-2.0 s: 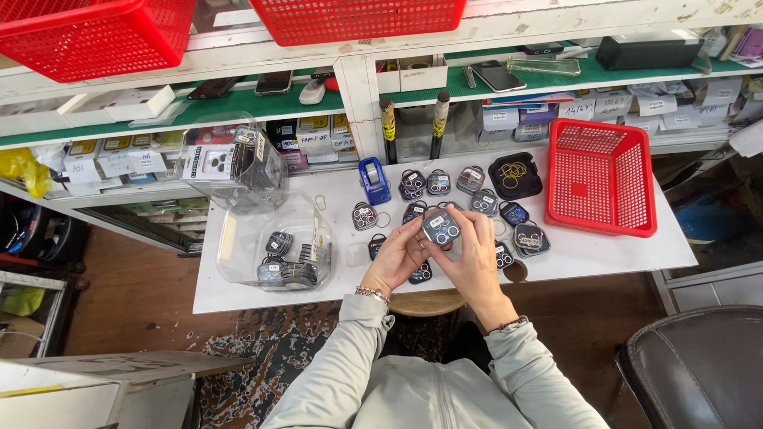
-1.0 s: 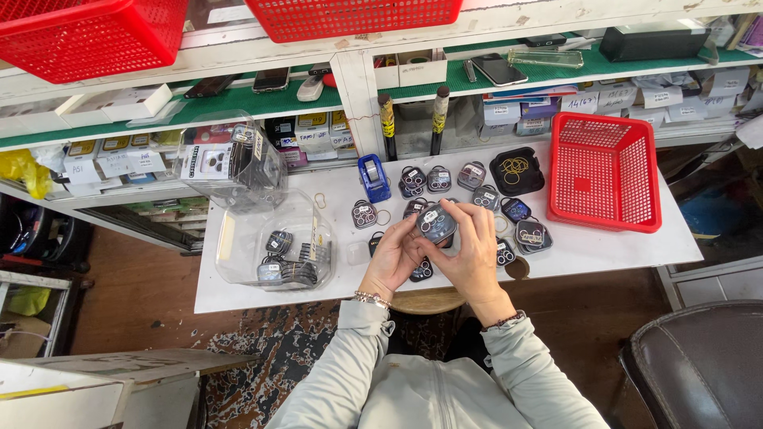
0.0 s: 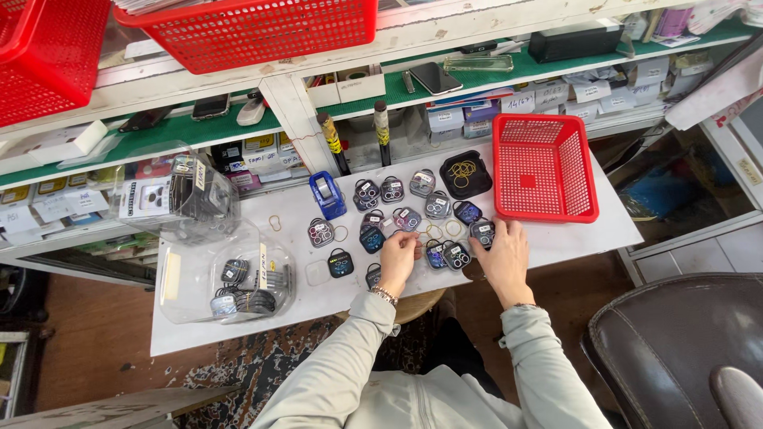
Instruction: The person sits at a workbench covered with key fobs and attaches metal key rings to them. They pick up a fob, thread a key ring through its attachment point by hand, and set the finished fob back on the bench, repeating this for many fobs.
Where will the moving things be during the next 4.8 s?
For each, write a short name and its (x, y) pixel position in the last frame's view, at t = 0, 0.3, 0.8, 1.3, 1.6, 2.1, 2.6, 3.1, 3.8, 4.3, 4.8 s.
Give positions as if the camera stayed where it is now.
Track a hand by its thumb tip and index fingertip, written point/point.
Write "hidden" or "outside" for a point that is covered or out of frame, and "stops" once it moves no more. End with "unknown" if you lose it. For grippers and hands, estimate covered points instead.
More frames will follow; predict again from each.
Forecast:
black lens protector case: (392, 189) (392, 189) (392, 189) (392, 189) (392, 189) (380, 185) (348, 211) (343, 229) (356, 222) (353, 217) (346, 215)
lens protector case with blue rings: (436, 254) (436, 255) (417, 242) (335, 242) (348, 246) (371, 237) hidden hidden hidden hidden hidden
left hand: (414, 235)/(420, 233) (431, 253)/(420, 252) (405, 245)/(406, 241) (327, 244)/(323, 240) (338, 242)/(336, 237) (363, 236)/(358, 232) (342, 206)/(370, 197) (339, 219)/(362, 207) (356, 222)/(373, 203) (352, 218)/(364, 201) (342, 215)/(355, 193)
right hand: (472, 239)/(497, 218) (449, 269)/(454, 241) (446, 270)/(451, 241) (429, 234)/(436, 229) (405, 217)/(403, 195) (389, 206)/(384, 177) (362, 238)/(351, 191) (358, 248)/(342, 210) (363, 243)/(354, 197) (362, 230)/(353, 193) (365, 232)/(373, 185)

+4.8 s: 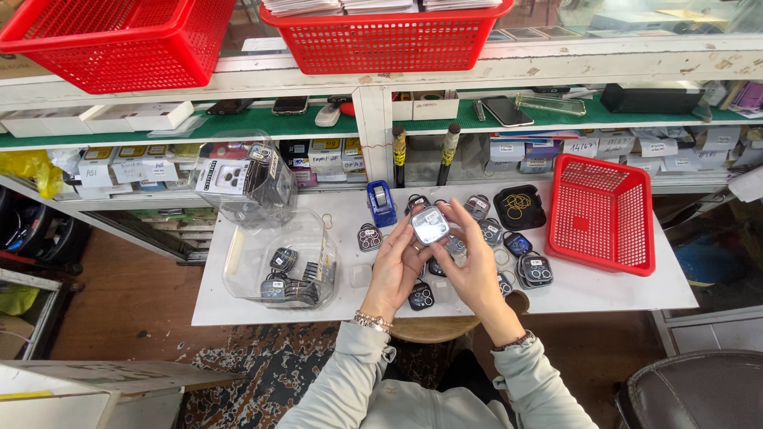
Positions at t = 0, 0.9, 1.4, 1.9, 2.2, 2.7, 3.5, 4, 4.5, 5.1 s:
black lens protector case: (429, 225) (432, 235) (428, 229) (428, 223) (427, 223) (434, 221) (443, 233) (489, 208) (442, 266) (431, 254)
left hand: (409, 226)/(423, 207) (414, 225)/(426, 229) (413, 227)/(422, 219) (412, 223)/(419, 212) (413, 224)/(419, 212) (416, 226)/(423, 210) (420, 225)/(431, 229) (422, 266)/(420, 269) (430, 268)/(430, 271) (427, 250)/(432, 237)
right hand: (433, 245)/(450, 202) (441, 234)/(435, 221) (437, 229)/(431, 215) (437, 223)/(430, 209) (438, 224)/(431, 210) (445, 220)/(439, 205) (461, 232)/(445, 223) (498, 214)/(492, 197) (452, 258)/(442, 252) (437, 248)/(437, 233)

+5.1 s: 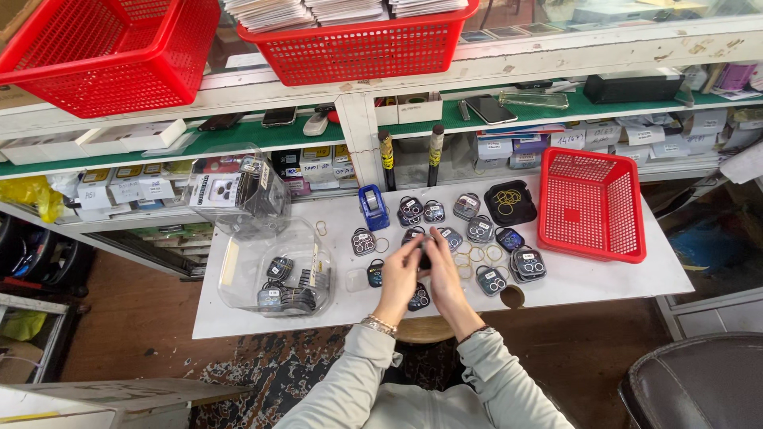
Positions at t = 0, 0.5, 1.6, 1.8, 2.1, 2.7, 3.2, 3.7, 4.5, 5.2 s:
black lens protector case: (424, 253) (415, 239) (419, 240) (429, 243) (432, 245) (434, 248) (427, 247) (426, 242) (426, 243) (450, 279)
clear plastic case lid: hidden hidden hidden (402, 241) (398, 242) (406, 245) (408, 244) (407, 241) (408, 241) (428, 272)
left hand: (420, 248)/(424, 235) (419, 242)/(420, 232) (426, 249)/(424, 234) (415, 244)/(415, 232) (402, 240)/(410, 230) (411, 246)/(415, 233) (409, 242)/(419, 231) (410, 238)/(418, 229) (410, 238)/(419, 228) (439, 271)/(441, 263)
right hand: (430, 246)/(430, 232) (424, 254)/(427, 230) (431, 254)/(429, 226) (440, 250)/(434, 223) (448, 250)/(439, 226) (431, 250)/(435, 243) (433, 256)/(431, 239) (436, 251)/(444, 245) (445, 256)/(455, 253) (459, 285)/(462, 273)

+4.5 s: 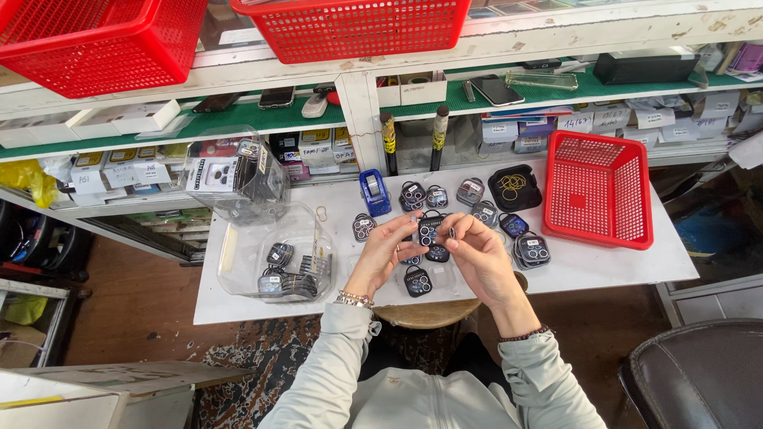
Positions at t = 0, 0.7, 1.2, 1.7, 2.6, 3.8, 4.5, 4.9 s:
lens protector case with white label: (531, 249) (531, 249) (531, 249) (531, 249) (463, 226) (435, 225) (445, 223) (437, 220)
black lens protector case: (432, 230) (452, 266) (468, 283) stops
clear plastic case lid: (410, 228) (429, 259) (438, 277) stops
left hand: (413, 225)/(421, 215) (441, 258)/(443, 250) (450, 275)/(448, 271) (437, 268)/(432, 258) (449, 243)/(457, 220) (427, 222)/(432, 200) (444, 221)/(441, 201) (435, 227)/(431, 195)
right hand: (449, 243)/(459, 240) (460, 272)/(464, 260) (479, 284)/(480, 277) (477, 273)/(482, 264) (457, 248)/(476, 205) (445, 240)/(440, 217) (453, 234)/(454, 219) (457, 231)/(446, 213)

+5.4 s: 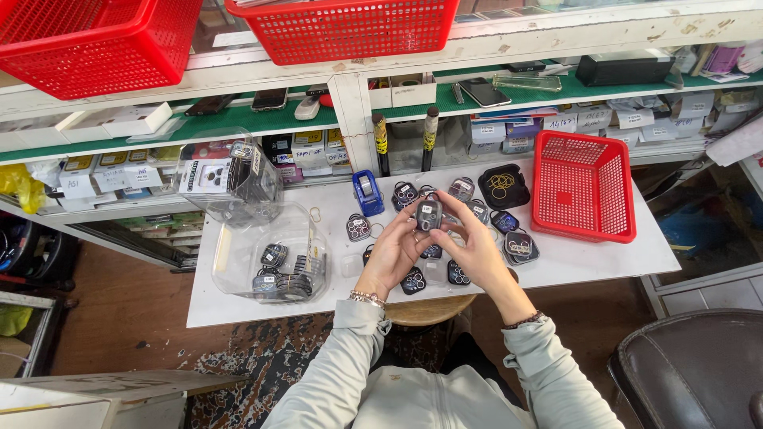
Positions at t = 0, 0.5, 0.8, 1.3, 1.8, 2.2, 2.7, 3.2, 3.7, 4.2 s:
left hand: (412, 221)/(426, 201) (408, 213)/(427, 206) (412, 210)/(417, 205) (413, 215)/(420, 202) (410, 216)/(419, 200) (414, 215)/(419, 200) (419, 214)/(422, 200) (416, 217)/(420, 202) (423, 209)/(417, 202) (419, 206)/(418, 200)
right hand: (432, 236)/(437, 192) (418, 233)/(432, 186) (419, 239)/(430, 191) (419, 237)/(433, 189) (422, 233)/(435, 184) (421, 232)/(434, 184) (423, 232)/(435, 182) (422, 234)/(433, 184) (428, 223)/(441, 174) (429, 222)/(443, 175)

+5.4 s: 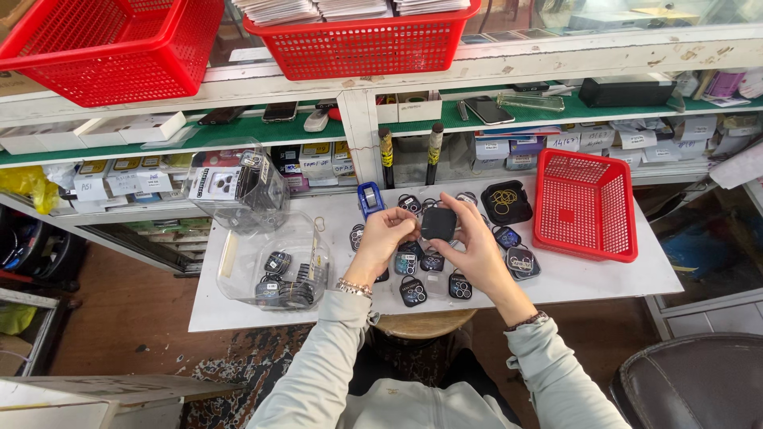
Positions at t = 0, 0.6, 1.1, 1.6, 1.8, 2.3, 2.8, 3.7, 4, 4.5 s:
lens protector case with white label: (438, 224) (450, 228) (453, 238) (457, 233) (451, 241) (446, 233) (437, 228) (451, 249) (460, 250) (451, 258)
left hand: (415, 221)/(416, 219) (441, 228)/(439, 230) (438, 235)/(441, 237) (385, 243)/(387, 240) (380, 282)/(387, 272) (387, 273)/(389, 267) (453, 238)/(439, 208) (459, 251)/(450, 232) (443, 238)/(449, 235) (439, 244)/(443, 243)
right hand: (434, 244)/(443, 195) (465, 209)/(459, 206) (458, 214)/(447, 216) (465, 210)/(455, 214) (460, 217)/(450, 222) (457, 210)/(441, 213) (456, 218)/(440, 212) (466, 234)/(452, 234) (472, 231)/(455, 237) (462, 239)/(451, 244)

